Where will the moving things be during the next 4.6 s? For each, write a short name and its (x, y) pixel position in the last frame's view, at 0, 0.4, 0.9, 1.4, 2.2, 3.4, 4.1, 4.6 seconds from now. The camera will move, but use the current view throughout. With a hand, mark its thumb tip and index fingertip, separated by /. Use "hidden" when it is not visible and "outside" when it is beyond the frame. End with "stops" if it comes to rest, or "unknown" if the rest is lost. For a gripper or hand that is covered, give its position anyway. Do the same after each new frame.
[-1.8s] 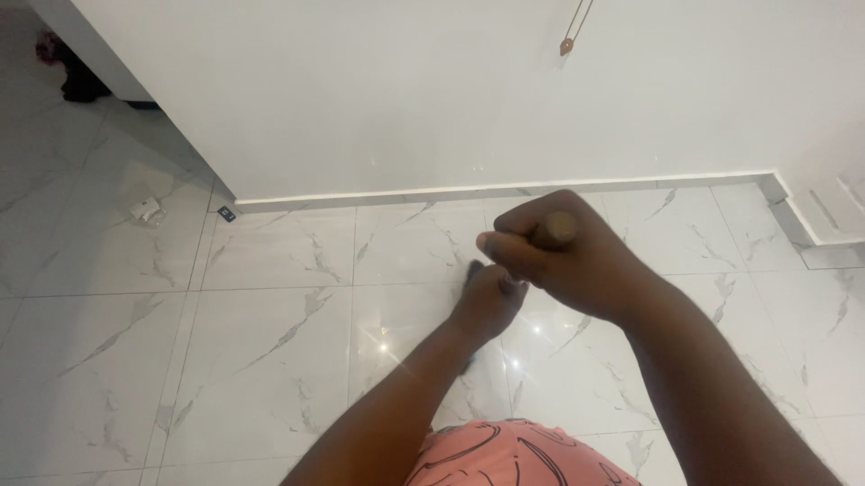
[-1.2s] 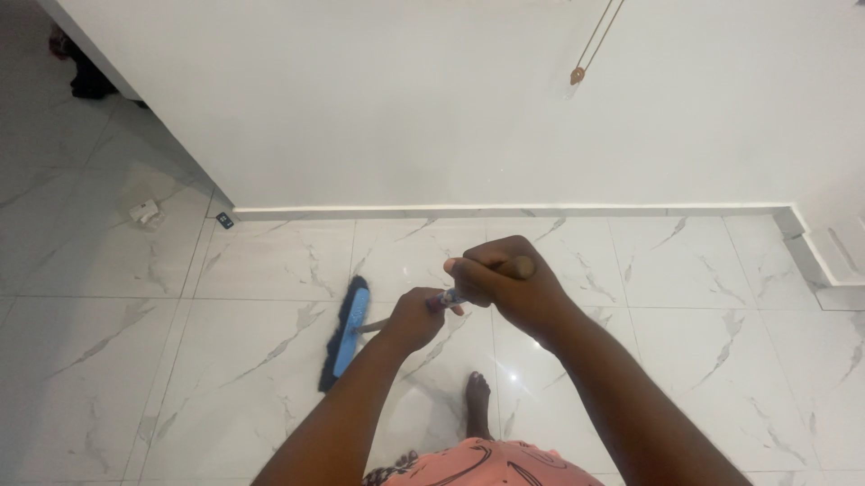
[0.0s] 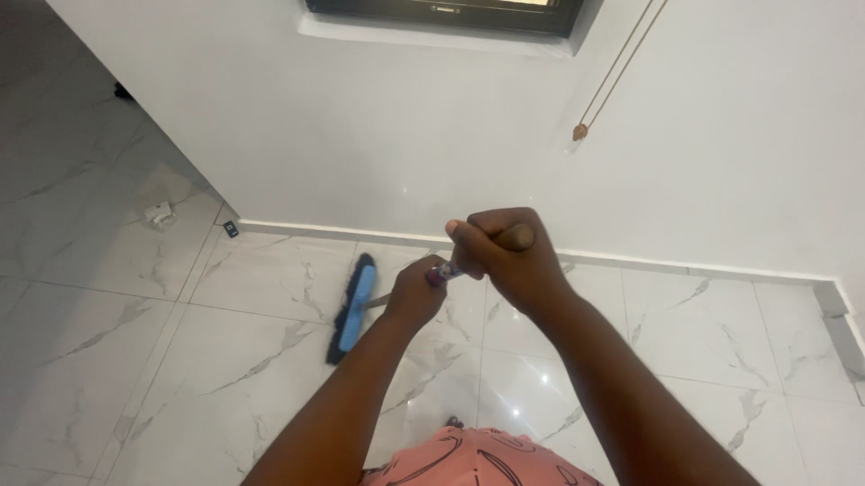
broom with blue head and wooden handle: (430, 279) (450, 280) (534, 249) (468, 163) (437, 137) (593, 175) (710, 249) (775, 220)
left hand: (441, 275)/(447, 275) (457, 278)/(466, 282) (550, 265)/(559, 270) (485, 185)/(495, 197) (459, 170)/(468, 184) (590, 219)/(597, 231) (693, 294)/(682, 303) (765, 259)/(745, 272)
right hand: (451, 223)/(476, 266) (472, 228)/(502, 263) (523, 183)/(554, 211) (455, 70)/(493, 98) (434, 60)/(456, 82) (662, 85)/(677, 119) (767, 175)/(788, 203) (830, 133)/(849, 166)

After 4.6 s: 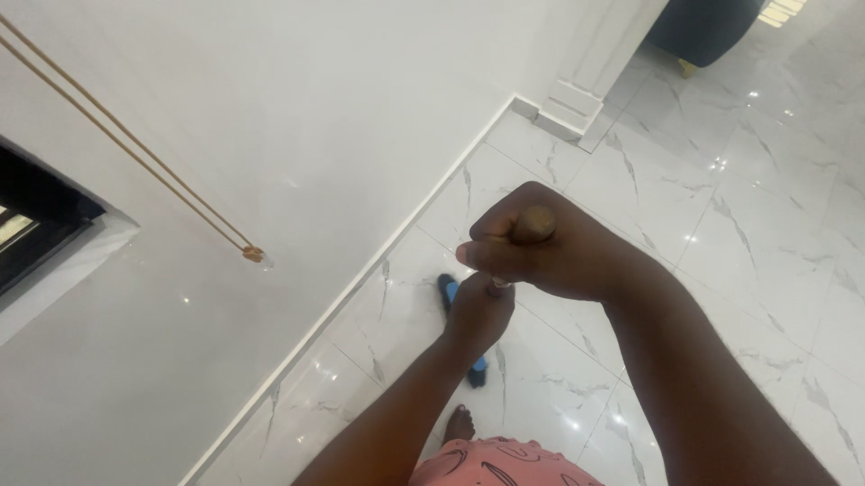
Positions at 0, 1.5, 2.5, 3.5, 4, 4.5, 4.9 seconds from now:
broom with blue head and wooden handle: (495, 286) (449, 157) (462, 177) (612, 285) (602, 361) (660, 366) (701, 361)
left hand: (510, 272)/(508, 289) (473, 180)/(478, 181) (475, 205)/(482, 220) (616, 312)/(613, 329) (587, 387)/(593, 391) (635, 373)/(646, 395) (671, 366)/(676, 391)
right hand: (464, 253)/(513, 280) (424, 88)/(451, 97) (489, 114)/(494, 143) (640, 210)/(652, 251) (703, 302)/(749, 352) (742, 330)/(797, 384) (788, 326)/(848, 376)

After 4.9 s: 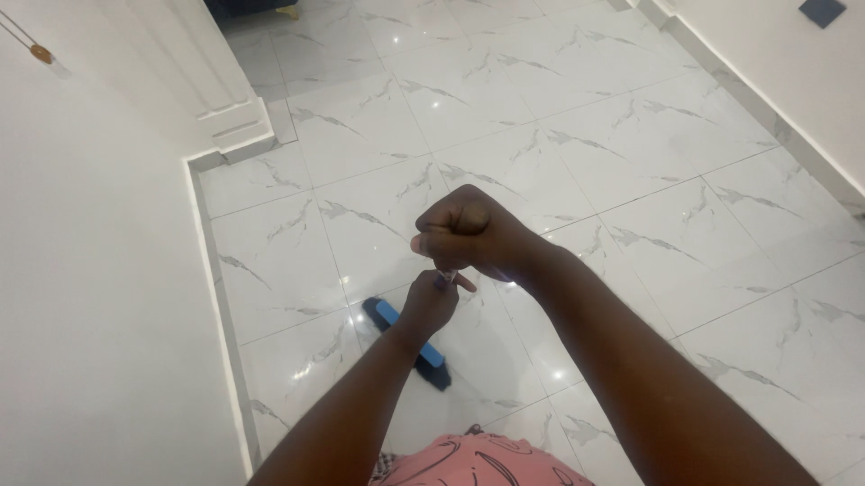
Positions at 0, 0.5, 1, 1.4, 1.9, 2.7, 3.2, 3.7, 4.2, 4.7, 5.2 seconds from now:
broom with blue head and wooden handle: (439, 285) (419, 242) (370, 174) (403, 187) (470, 346) (428, 228) (437, 197) (577, 302) (604, 258) (606, 228) (738, 342)
left hand: (448, 282)/(468, 291) (433, 273)/(449, 276) (399, 208)/(409, 215) (447, 229)/(453, 227) (497, 395)/(487, 404) (448, 258)/(455, 262) (466, 228)/(470, 229) (586, 352)/(579, 356) (593, 290)/(585, 296) (588, 246)/(590, 249) (697, 374)/(696, 388)
right hand: (421, 249)/(474, 247) (406, 101)/(432, 155) (360, 82)/(379, 125) (449, 64)/(450, 126) (495, 229)/(494, 290) (435, 165)/(442, 217) (456, 141)/(458, 194) (621, 186)/(627, 240) (700, 194)/(705, 255) (702, 183)/(718, 233) (846, 237)/(864, 294)

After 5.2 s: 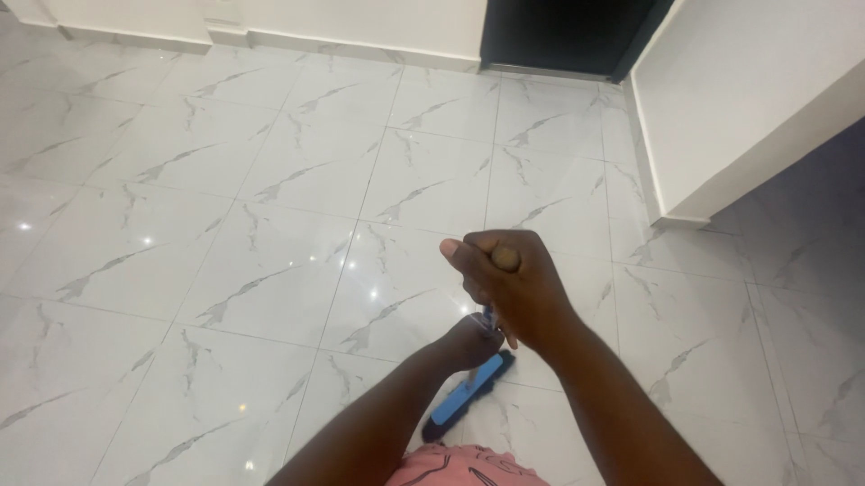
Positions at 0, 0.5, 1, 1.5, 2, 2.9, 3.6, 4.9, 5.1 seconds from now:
broom with blue head and wooden handle: (485, 325) (459, 276) (330, 231) (391, 194) (443, 207) (306, 161) (445, 127) (468, 74) (510, 85)
left hand: (496, 334)/(506, 344) (471, 294)/(477, 310) (349, 251)/(358, 248) (412, 220)/(419, 226) (465, 242)/(468, 255) (334, 192)/(340, 196) (467, 175)/(473, 183) (474, 123)/(477, 129) (515, 131)/(519, 142)
right hand: (446, 246)/(492, 284) (433, 193)/(469, 234) (320, 184)/(340, 211) (386, 115)/(413, 140) (425, 121)/(447, 145) (302, 86)/(330, 107) (432, 2)/(449, 44) outside outside

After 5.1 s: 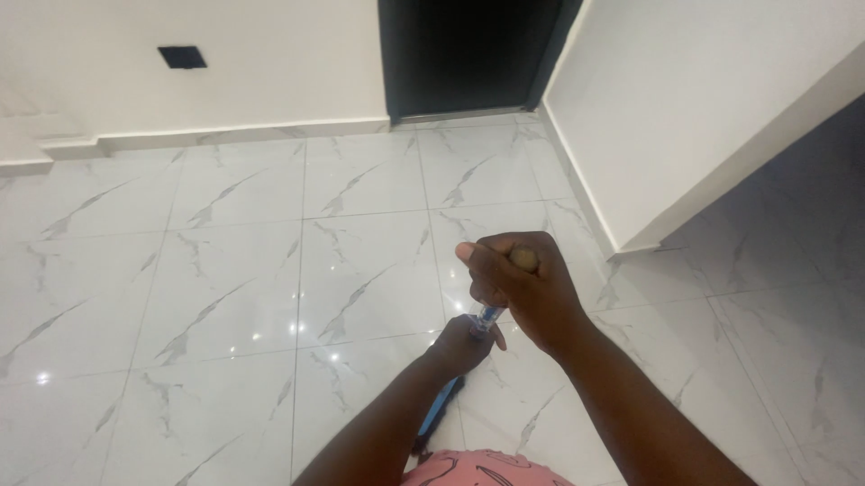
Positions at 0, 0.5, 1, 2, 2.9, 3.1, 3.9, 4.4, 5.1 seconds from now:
broom with blue head and wooden handle: (478, 328) (441, 303) (350, 270) (434, 200) (295, 193) (325, 169) (384, 142) (326, 140) (429, 79)
left hand: (486, 331)/(494, 346) (449, 311)/(453, 321) (360, 285)/(363, 286) (450, 227)/(455, 239) (319, 216)/(325, 219) (352, 198)/(357, 205) (407, 178)/(409, 189) (340, 174)/(345, 178) (440, 124)/(445, 131)
right hand: (464, 252)/(505, 285) (460, 230)/(500, 262) (371, 208)/(409, 229) (421, 105)/(447, 131) (305, 130)/(333, 153) (322, 76)/(349, 105) (374, 43)/(405, 71) (329, 65)/(358, 85) outside/(437, 4)

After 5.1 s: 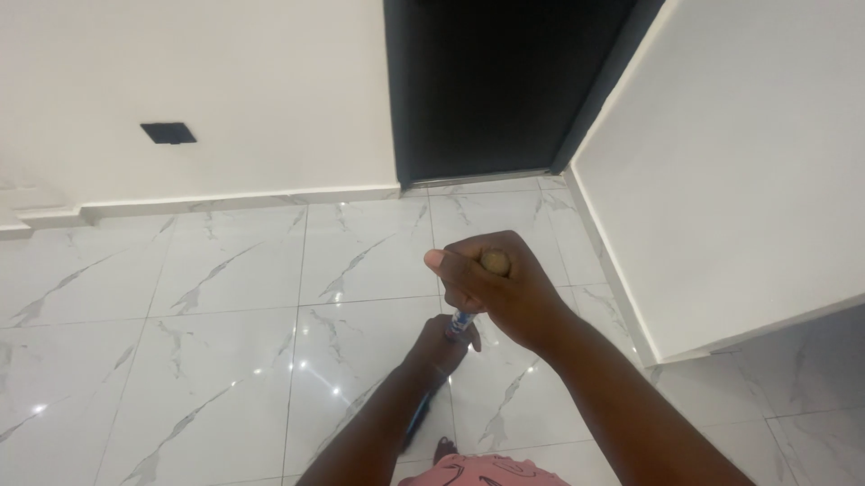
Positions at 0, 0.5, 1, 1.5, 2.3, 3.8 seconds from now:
broom with blue head and wooden handle: (453, 329) (460, 302) (368, 278) (388, 220) (402, 196) (414, 146)
left hand: (464, 336)/(471, 348) (465, 313)/(467, 326) (374, 294)/(380, 298) (401, 244)/(403, 252) (425, 231)/(425, 240) (437, 187)/(439, 194)
right hand: (433, 259)/(474, 296) (473, 242)/(509, 269) (387, 222)/(421, 243) (420, 119)/(446, 156) (401, 102)/(430, 137) (412, 46)/(437, 69)

